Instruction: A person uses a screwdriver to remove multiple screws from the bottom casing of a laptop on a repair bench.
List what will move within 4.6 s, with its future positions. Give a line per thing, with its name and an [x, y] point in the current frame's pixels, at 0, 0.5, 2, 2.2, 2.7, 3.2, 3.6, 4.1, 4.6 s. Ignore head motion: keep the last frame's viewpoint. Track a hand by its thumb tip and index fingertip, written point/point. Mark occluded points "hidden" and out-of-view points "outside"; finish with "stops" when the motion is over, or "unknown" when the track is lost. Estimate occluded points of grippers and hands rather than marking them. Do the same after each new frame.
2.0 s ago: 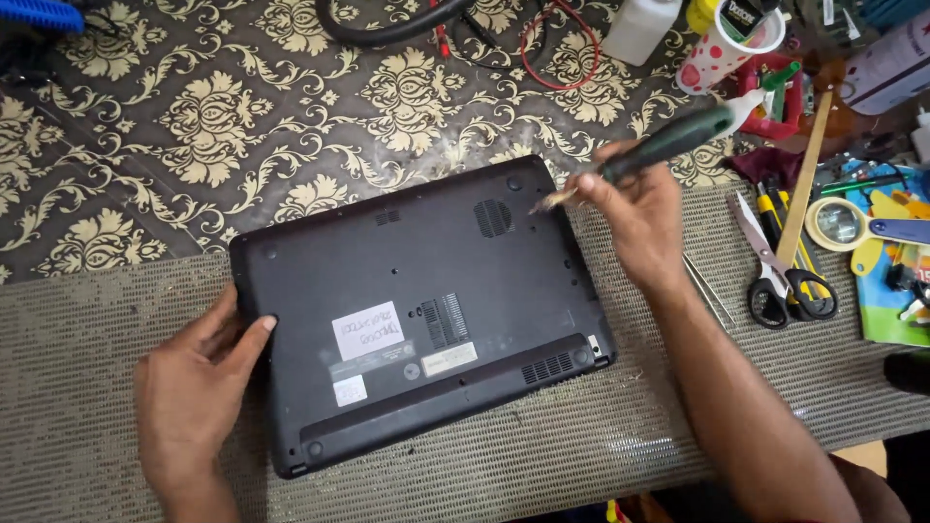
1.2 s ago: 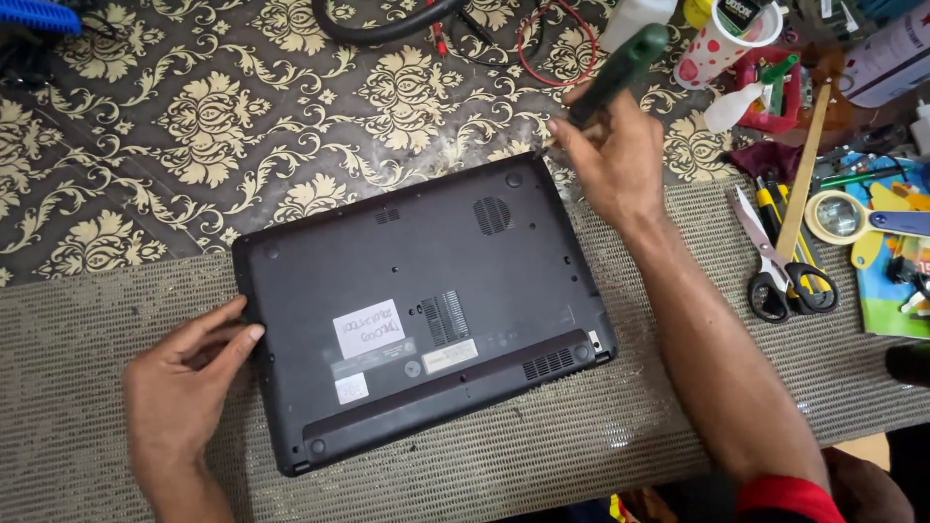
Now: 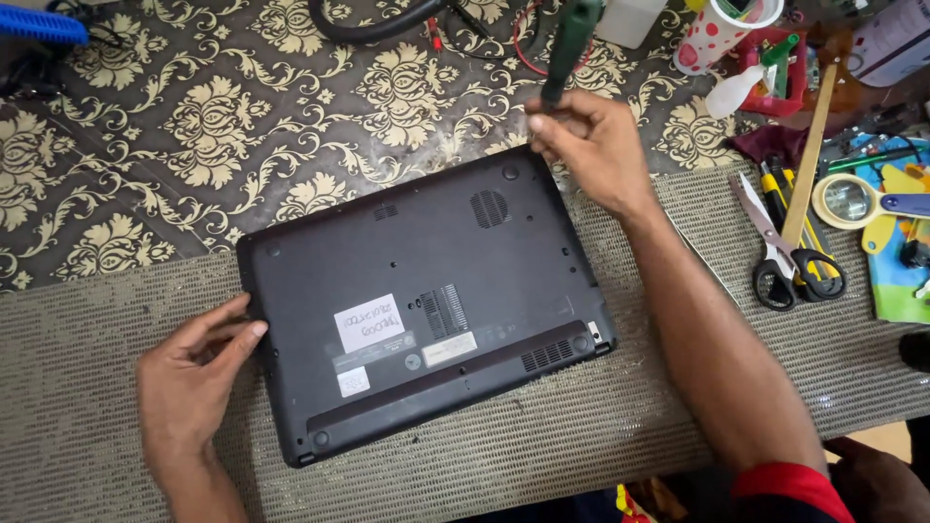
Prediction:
green and black handled screwdriver: [561, 67] [565, 74] [559, 77] [603, 87] [538, 287] [538, 295] [538, 331] [599, 318] [575, 312]
left hand: [258, 336]/[239, 298] [258, 334]/[239, 298] [259, 335]/[238, 298] [259, 332]/[237, 297] [445, 375]/[434, 349] [450, 374]/[437, 345] [440, 354]/[434, 358] [432, 370]/[423, 350] [448, 375]/[442, 356]
right hand: [530, 123]/[532, 113] [528, 124]/[530, 118] [532, 128]/[541, 121] [539, 142]/[572, 85] [496, 327]/[500, 282] [498, 332]/[507, 295] [470, 354]/[493, 327] [539, 334]/[572, 304] [527, 333]/[549, 302]

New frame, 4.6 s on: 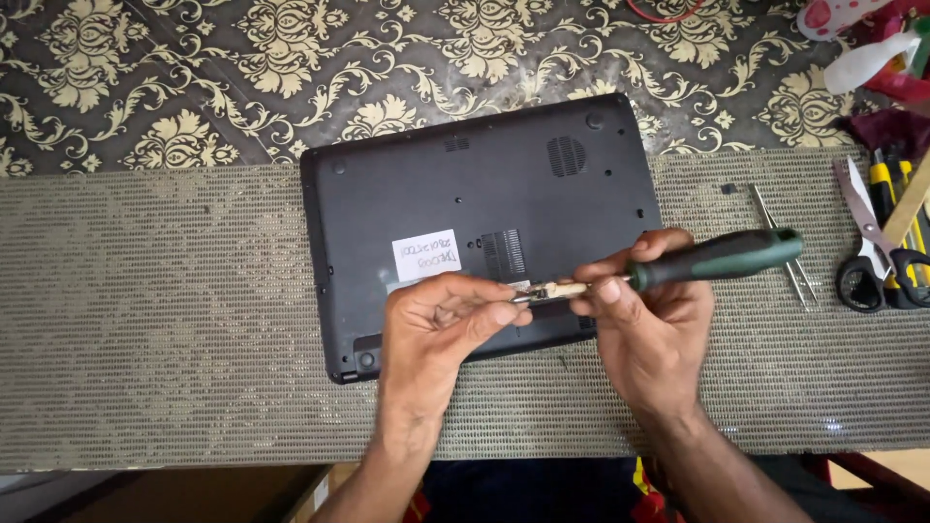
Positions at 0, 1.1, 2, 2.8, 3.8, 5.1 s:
green and black handled screwdriver: [663, 269] [556, 34] [500, 44] [505, 60] [502, 56] [564, 203]
left hand: [515, 314]/[511, 294] [334, 312]/[304, 261] [334, 314]/[304, 264] [333, 314]/[304, 264] [332, 313]/[302, 263] [457, 288]/[449, 263]
right hand: [605, 283]/[632, 255] [511, 81]/[527, 34] [482, 109]/[479, 92] [483, 118]/[484, 94] [482, 111]/[482, 91] [508, 253]/[506, 199]

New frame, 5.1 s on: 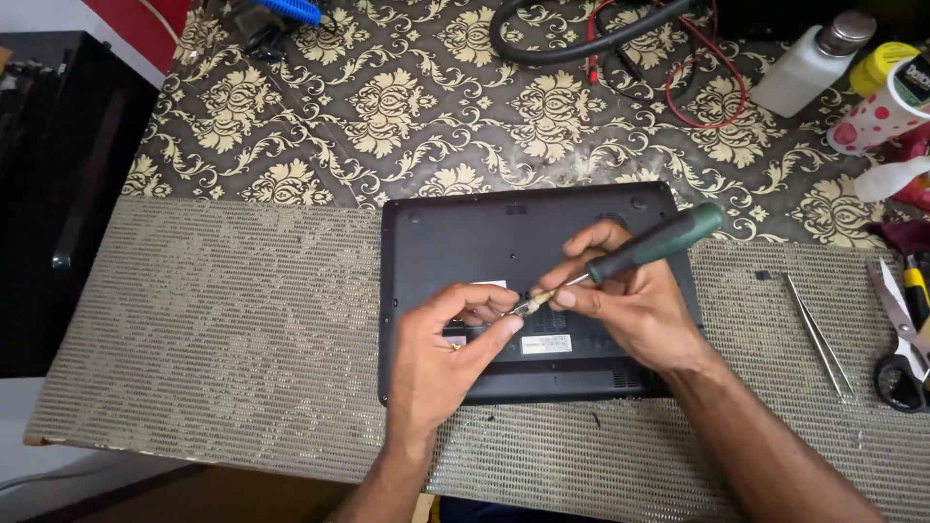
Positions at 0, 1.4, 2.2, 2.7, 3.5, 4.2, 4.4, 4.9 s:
green and black handled screwdriver: [616, 261] [650, 263] [640, 298] [594, 258] [507, 124] [471, 137] [447, 139] [479, 130]
left hand: [517, 322]/[514, 300] [481, 329]/[487, 310] [514, 330]/[517, 313] [496, 324]/[488, 292] [379, 287]/[372, 258] stops
right hand: [564, 299]/[567, 254] [598, 295]/[600, 238] [640, 303]/[725, 233] [564, 282]/[583, 238] [476, 165]/[497, 116] [452, 182]/[469, 166] [461, 185]/[465, 169] [457, 182]/[475, 172]

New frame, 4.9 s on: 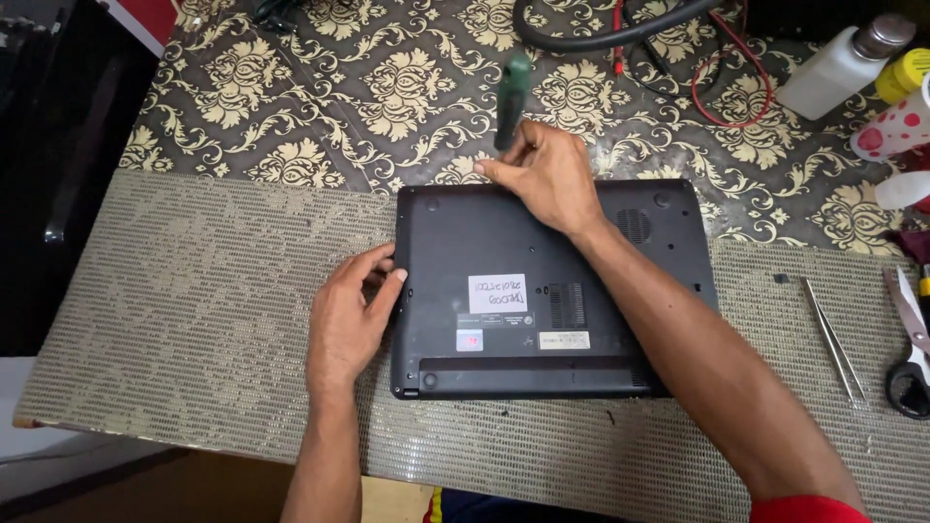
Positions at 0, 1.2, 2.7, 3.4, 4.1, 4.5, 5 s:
green and black handled screwdriver: [509, 116] [519, 123] [521, 100] [578, 190] [565, 223] [574, 224] [590, 236]
left hand: [399, 277]/[392, 251] [399, 280]/[390, 253] [399, 275]/[395, 250] [495, 290]/[492, 267] [469, 283]/[479, 284] [431, 270]/[431, 257] [460, 287]/[459, 267]
right hand: [482, 170]/[502, 160] [490, 172]/[499, 156] [501, 167]/[514, 138] [527, 245]/[556, 180] [497, 272]/[537, 216] [517, 264]/[549, 208] [533, 258]/[566, 221]

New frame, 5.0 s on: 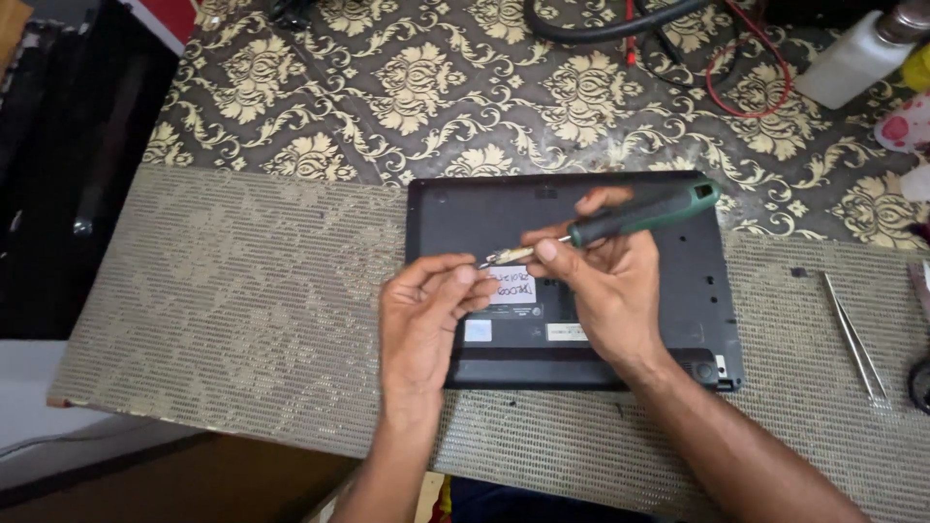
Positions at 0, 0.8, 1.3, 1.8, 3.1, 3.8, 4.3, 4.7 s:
green and black handled screwdriver: [602, 227] [562, 217] [553, 134] [445, 107] [390, 124] [410, 119] [402, 118] [385, 122]
left hand: [471, 278]/[470, 258] [458, 272]/[455, 255] [390, 244]/[387, 222] [413, 255]/[401, 219] stops
right hand: [543, 248]/[577, 211] [524, 231]/[553, 202] [503, 161]/[535, 128] [418, 148]/[436, 103] [393, 175]/[399, 154] [406, 166]/[408, 158] [396, 173]/[413, 164] [401, 166]/[403, 154]

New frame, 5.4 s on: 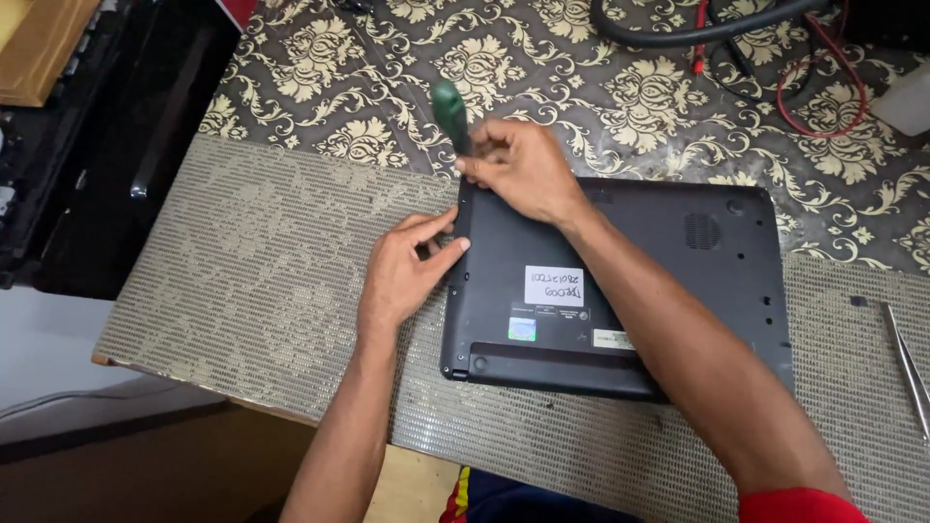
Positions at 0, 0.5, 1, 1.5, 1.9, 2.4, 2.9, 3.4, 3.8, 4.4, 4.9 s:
green and black handled screwdriver: [456, 128] [616, 108] [729, 240] [744, 251] [921, 301] [765, 340] [773, 340] [842, 365] outside outside [914, 419]
left hand: [465, 247]/[454, 211] [467, 232]/[463, 202] [645, 308]/[645, 286] [652, 307]/[661, 296] [625, 316]/[622, 307] [621, 342]/[623, 326] [629, 352]/[624, 327] [632, 389]/[621, 308] [449, 319]/[441, 288] [461, 317]/[450, 287] [460, 318]/[446, 287]
right hand: [453, 169]/[467, 154] [542, 166]/[577, 106] [667, 269]/[697, 231] [669, 288]/[707, 243] [837, 304]/[868, 269] [717, 344]/[737, 315] [725, 341]/[748, 318] [797, 365]/[827, 343] [900, 421]/outside [847, 409]/[887, 394] [828, 406]/[842, 395]

